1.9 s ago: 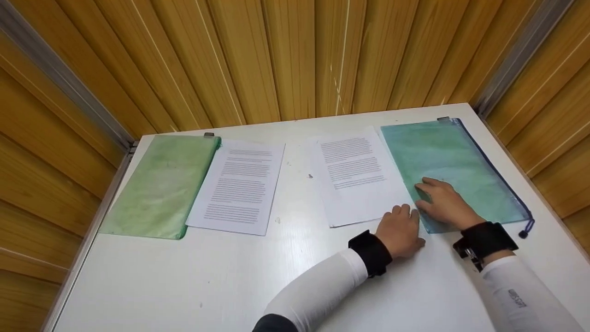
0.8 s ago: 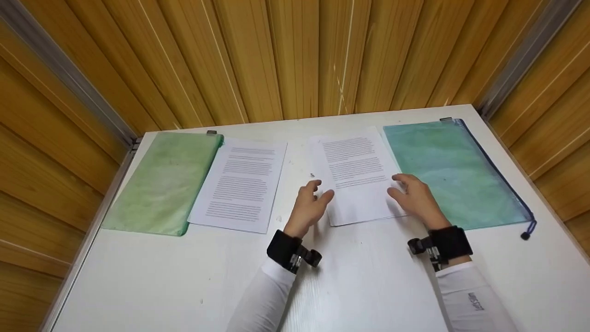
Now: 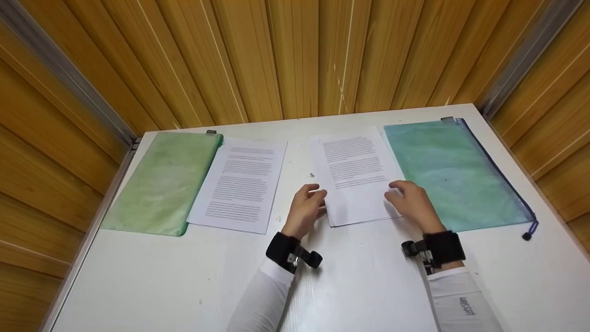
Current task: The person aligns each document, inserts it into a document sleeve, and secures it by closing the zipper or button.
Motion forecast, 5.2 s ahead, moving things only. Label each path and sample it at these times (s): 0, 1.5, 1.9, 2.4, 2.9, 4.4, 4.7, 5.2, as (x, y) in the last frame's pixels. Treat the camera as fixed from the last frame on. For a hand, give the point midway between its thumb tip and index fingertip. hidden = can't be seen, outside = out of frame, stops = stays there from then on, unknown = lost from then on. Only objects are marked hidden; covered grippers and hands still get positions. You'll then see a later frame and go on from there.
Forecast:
stapled white printed document: (358, 174) (356, 176) (352, 176) (350, 156) (365, 152) (353, 153) (354, 154) (360, 151)
left hand: (328, 191) (331, 207) (321, 207) (310, 190) (315, 189) (301, 178) (302, 176) (307, 177)
right hand: (393, 192) (394, 193) (392, 195) (393, 178) (401, 165) (396, 173) (400, 178) (406, 177)

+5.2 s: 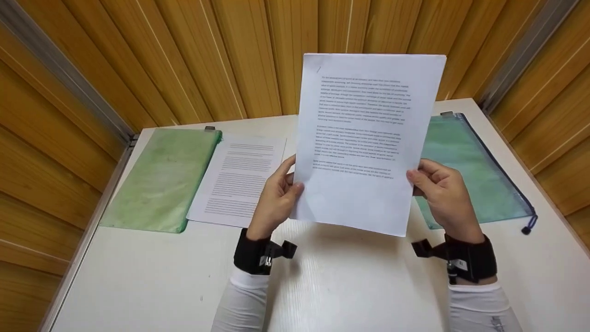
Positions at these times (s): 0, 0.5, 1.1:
stapled white printed document: (361, 144) (366, 146) (386, 145)
left hand: (308, 172) (314, 179) (328, 183)
right hand: (409, 169) (412, 164) (432, 160)

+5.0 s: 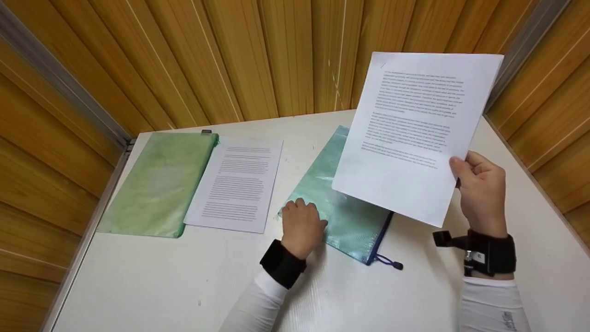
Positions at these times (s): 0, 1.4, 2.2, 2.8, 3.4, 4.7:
stapled white printed document: (413, 136) (413, 136) (413, 136) (414, 135) (413, 136) (433, 138)
teal document sleeve with blue zipper: (350, 194) (339, 194) (329, 183) (331, 198) (317, 204) (315, 189)
left hand: (322, 224) (361, 242) (338, 214) (339, 226) (334, 244) (344, 209)
right hand: (455, 154) (456, 154) (455, 153) (455, 153) (455, 152) (480, 152)

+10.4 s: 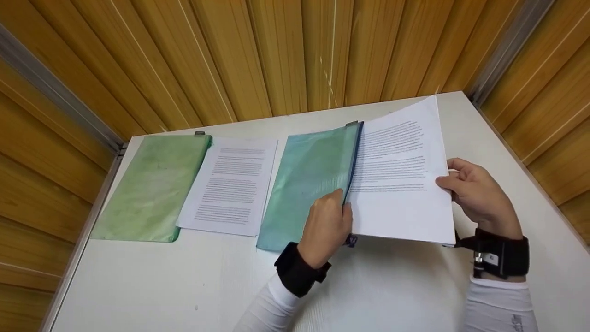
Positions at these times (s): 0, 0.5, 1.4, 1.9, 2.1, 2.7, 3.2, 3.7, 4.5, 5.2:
stapled white printed document: (389, 175) (383, 179) (377, 181) (371, 182) (367, 184) (369, 189) (370, 191) (364, 188) (356, 192) (354, 192)
teal document sleeve with blue zipper: (313, 185) (315, 189) (322, 188) (320, 188) (320, 189) (324, 193) (321, 191) (330, 188) (333, 192) (333, 192)
left hand: (351, 210) (354, 215) (360, 218) (358, 215) (360, 211) (361, 209) (360, 214) (364, 210) (372, 211) (372, 211)
right hand: (439, 175) (431, 180) (420, 184) (414, 186) (411, 186) (410, 188) (411, 192) (407, 192) (398, 194) (397, 196)

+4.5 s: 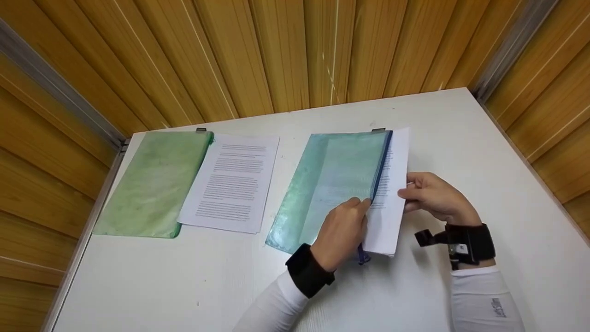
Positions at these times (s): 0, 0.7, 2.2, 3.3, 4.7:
stapled white printed document: (357, 189) (355, 189) (347, 191) (342, 192) (338, 186)
left hand: (372, 209) (373, 209) (377, 208) (377, 205) (364, 188)
right hand: (399, 192) (398, 194) (395, 197) (390, 201) (367, 235)

